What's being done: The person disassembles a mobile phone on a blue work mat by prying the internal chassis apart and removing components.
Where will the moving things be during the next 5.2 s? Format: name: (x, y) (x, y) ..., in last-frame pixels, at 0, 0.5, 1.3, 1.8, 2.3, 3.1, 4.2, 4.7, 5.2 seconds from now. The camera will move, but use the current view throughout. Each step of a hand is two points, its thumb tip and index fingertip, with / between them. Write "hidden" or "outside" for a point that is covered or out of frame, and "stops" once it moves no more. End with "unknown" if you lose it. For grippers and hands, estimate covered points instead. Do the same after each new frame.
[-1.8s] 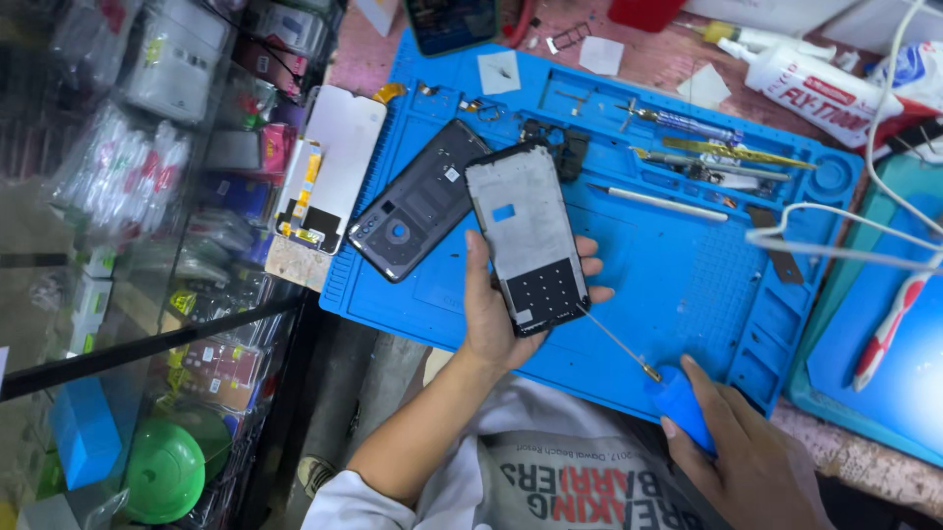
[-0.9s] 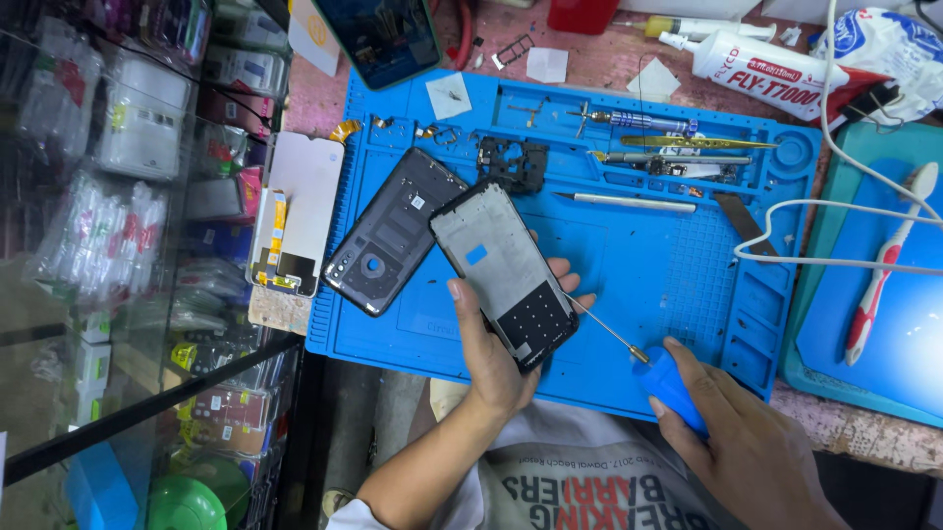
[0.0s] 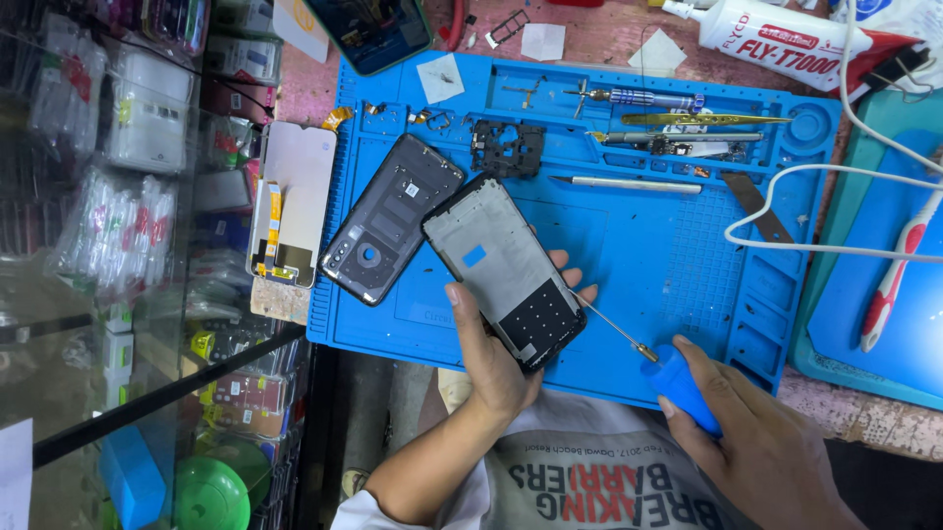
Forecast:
grey and black phone chassis: (504, 272) (498, 278) (523, 304) (534, 320) (545, 329) (559, 332) (520, 366) stops
blue rotary tool with metal rod: (676, 384) (667, 384) (676, 381) (674, 382) (678, 360) (676, 356) (712, 378) (723, 389) (720, 380)
left hand: (442, 289)/(525, 235) (436, 300)/(518, 239) (462, 315)/(552, 267) (482, 338)/(567, 297) (489, 340)/(578, 308) (504, 343)/(599, 321) (493, 310)/(563, 358) stops
right hand: (663, 408)/(680, 340) (656, 410)/(672, 342) (664, 404)/(680, 334) (661, 406)/(680, 335) (663, 389)/(689, 316) (657, 379)/(685, 311) (712, 412)/(709, 338) (719, 423)/(715, 348) (718, 415)/(714, 341)

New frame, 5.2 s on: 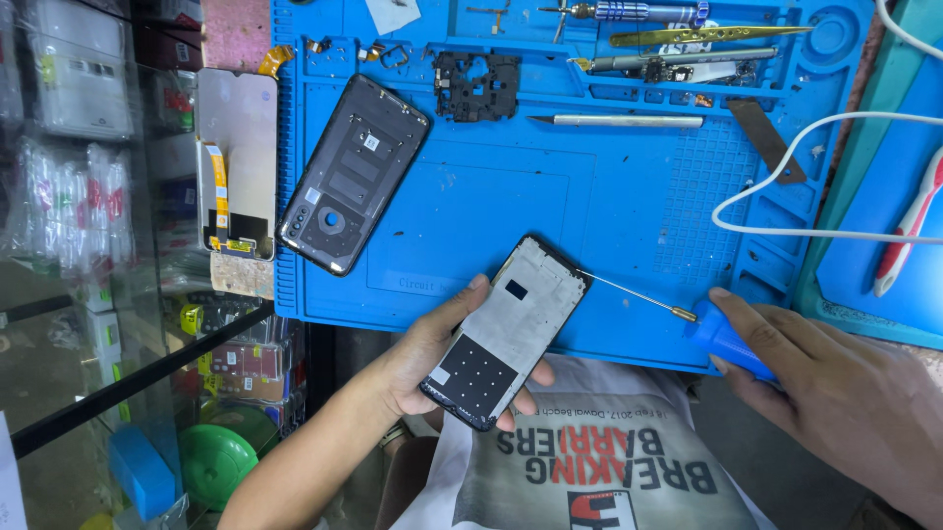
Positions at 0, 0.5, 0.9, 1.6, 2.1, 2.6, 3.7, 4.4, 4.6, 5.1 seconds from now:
grey and black phone chassis: (505, 331) (506, 333) (506, 335) (506, 335) (531, 356) (515, 321) (429, 235) (433, 246) (432, 250) (427, 267)
blue rotary tool with metal rod: (726, 336) (695, 327) (682, 311) (677, 305) (671, 322) (652, 305) (667, 366) (674, 360) stops
right hand: (723, 372)/(720, 294) (694, 362)/(697, 287) (680, 346)/(677, 268) (675, 339)/(673, 262) (673, 350)/(651, 278) (654, 307)/(612, 268) (659, 393)/(662, 324) (662, 386)/(666, 315) stops

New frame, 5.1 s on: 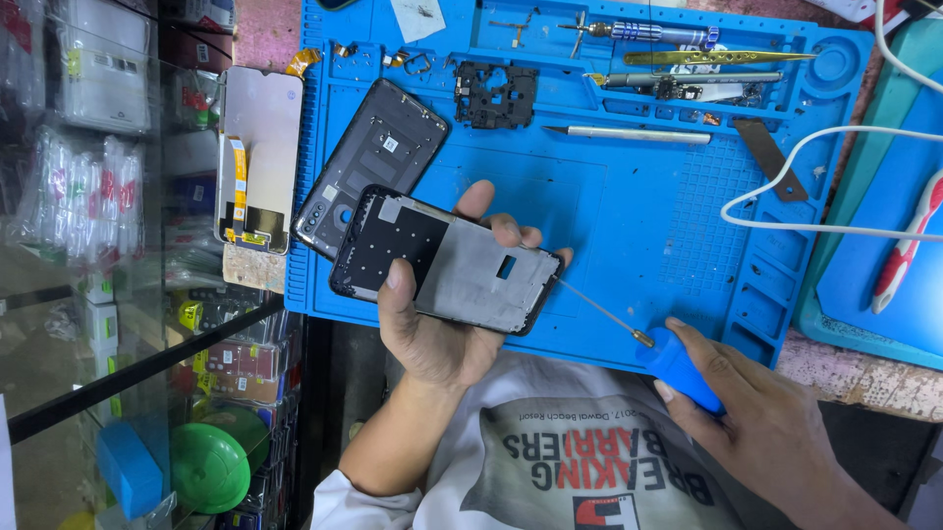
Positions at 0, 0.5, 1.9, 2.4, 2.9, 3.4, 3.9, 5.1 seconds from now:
grey and black phone chassis: (446, 261) (446, 261) (448, 265) (450, 257) (455, 230) (454, 243) (440, 266) (456, 243)
left hand: (391, 270)/(486, 197) (399, 273)/(489, 198) (399, 279)/(491, 206) (403, 264)/(492, 194) (408, 229)/(486, 162) (401, 238)/(488, 169) (365, 265)/(478, 195) (407, 242)/(505, 178)

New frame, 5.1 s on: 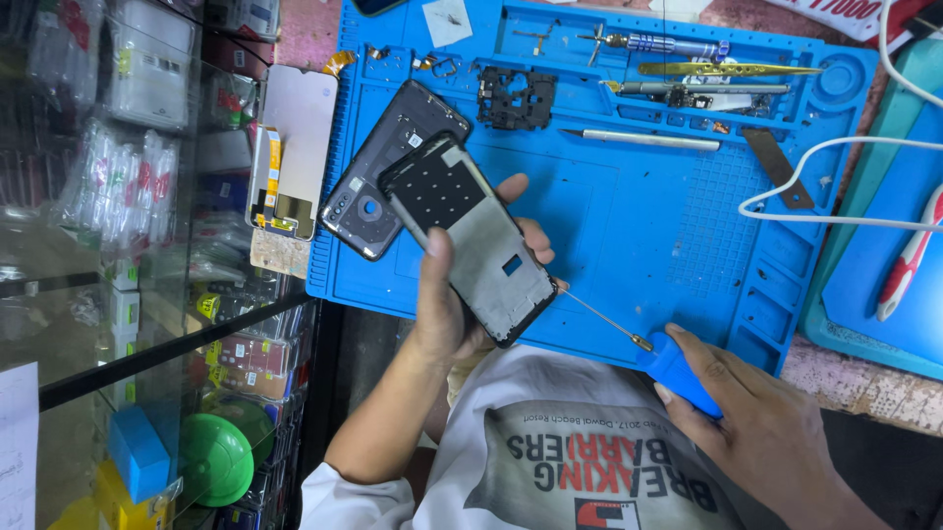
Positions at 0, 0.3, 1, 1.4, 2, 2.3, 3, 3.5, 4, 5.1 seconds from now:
grey and black phone chassis: (469, 238) (481, 227) (492, 230) (500, 236) outside (560, 110) (545, 177) (548, 188) (544, 192) (555, 213)
blue rotary tool with metal rod: (678, 372) (676, 370) (677, 371) (676, 369) (740, 346) (742, 357) (706, 354) (703, 350) stops
left hand: (424, 233)/(517, 181) (406, 228)/(527, 174) (418, 214)/(544, 184) (428, 223)/(550, 192) outside (473, 103)/(609, 96) (488, 185)/(580, 164) (495, 194)/(583, 181) (486, 196)/(580, 183) (507, 227)/(594, 208)
right hand: (663, 394)/(672, 329) (662, 392)/(673, 325) (661, 392)/(673, 327) (659, 391)/(671, 323) (726, 360)/(738, 296) (720, 377)/(744, 309) (690, 377)/(706, 310) (686, 374)/(703, 307) stops

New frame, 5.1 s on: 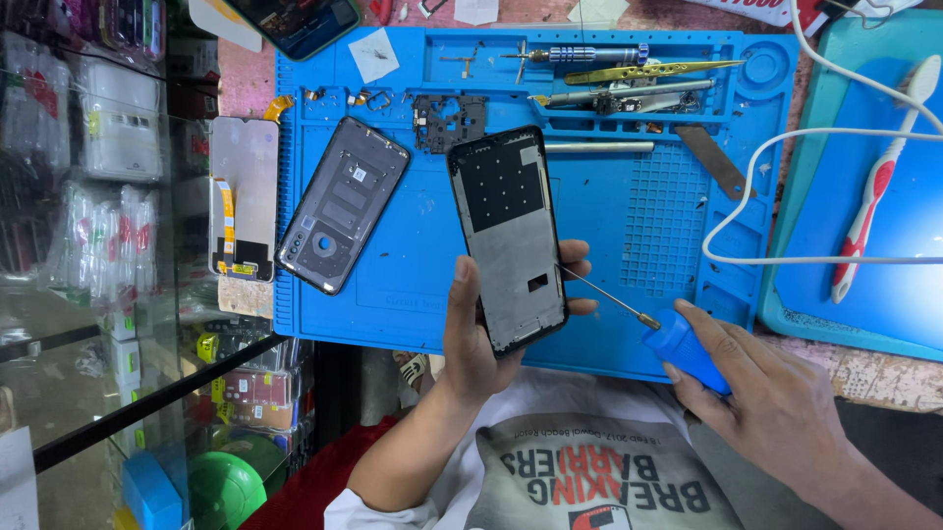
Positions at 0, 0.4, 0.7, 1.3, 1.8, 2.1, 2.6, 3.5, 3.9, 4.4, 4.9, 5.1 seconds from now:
grey and black phone chassis: (507, 240) (512, 244) (514, 250) (520, 264) (523, 270) (523, 273) (531, 283) (498, 274) (504, 279) (520, 298) (525, 334) (528, 334)
blue rotary tool with metal rod: (685, 349) (687, 345) (686, 345) (688, 344) (689, 343) (689, 342) (696, 340) (675, 358) (675, 354) (678, 352) (700, 361) (700, 346)
left hand: (456, 262)/(549, 227) (463, 266)/(553, 232) (465, 273)/(554, 238) (472, 282)/(560, 252) (477, 292)/(560, 257) (477, 295)/(560, 260) (479, 296)/(568, 271) (472, 306)/(529, 245) (482, 316)/(540, 255) (494, 332)/(558, 275) (474, 328)/(557, 319) (483, 327)/(560, 320)
right hand: (672, 377)/(684, 306) (673, 373)/(687, 303) (673, 372)/(688, 302) (672, 370)/(687, 302) (672, 367)/(688, 299) (671, 366)/(689, 297) (675, 363)/(698, 296) (664, 381)/(672, 312) (661, 382)/(671, 311) (663, 380)/(675, 310) (693, 388)/(698, 314) (696, 380)/(696, 304)

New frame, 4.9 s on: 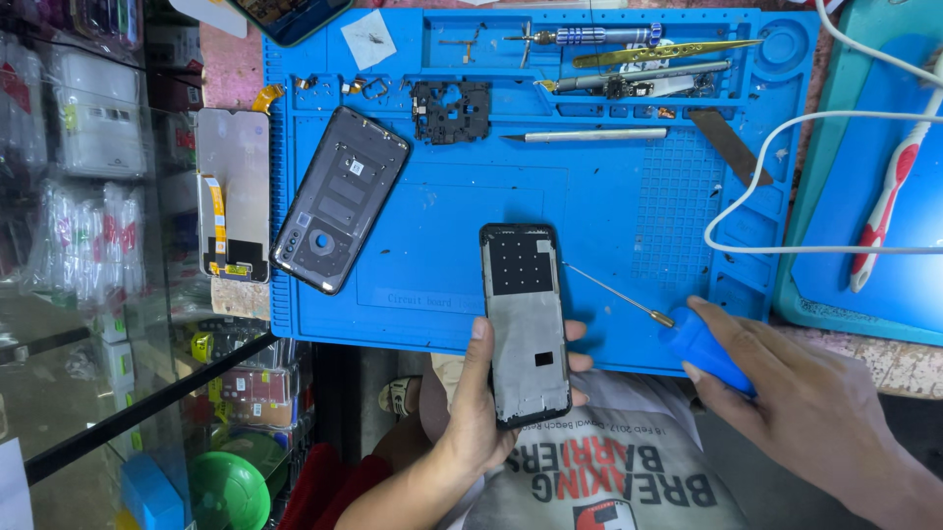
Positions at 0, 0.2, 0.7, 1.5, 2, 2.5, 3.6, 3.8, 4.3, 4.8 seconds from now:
grey and black phone chassis: (526, 325) (530, 325) (548, 330) (564, 328) (541, 327) (541, 336) (416, 245) (415, 240) (404, 254) (401, 260)
blue rotary tool with metal rod: (704, 349) (704, 334) (700, 334) (696, 320) (714, 326) (712, 332) (651, 374) (634, 395) (624, 392) (623, 390)
left hand: (474, 320)/(558, 308) (483, 319)/(561, 310) (516, 329)/(562, 304) (551, 337)/(569, 300) (486, 321)/(580, 328) (487, 310)/(579, 328) (383, 287)/(417, 173) (372, 280)/(429, 175) (369, 294)/(436, 186) (342, 286)/(424, 199)
right hand: (697, 376)/(702, 301) (700, 368)/(700, 291) (698, 371)/(702, 288) (695, 354)/(701, 272) (712, 364)/(718, 284) (699, 367)/(678, 298) (644, 402)/(653, 324) (624, 415)/(634, 345) (612, 414)/(620, 349) (611, 414)/(619, 347)

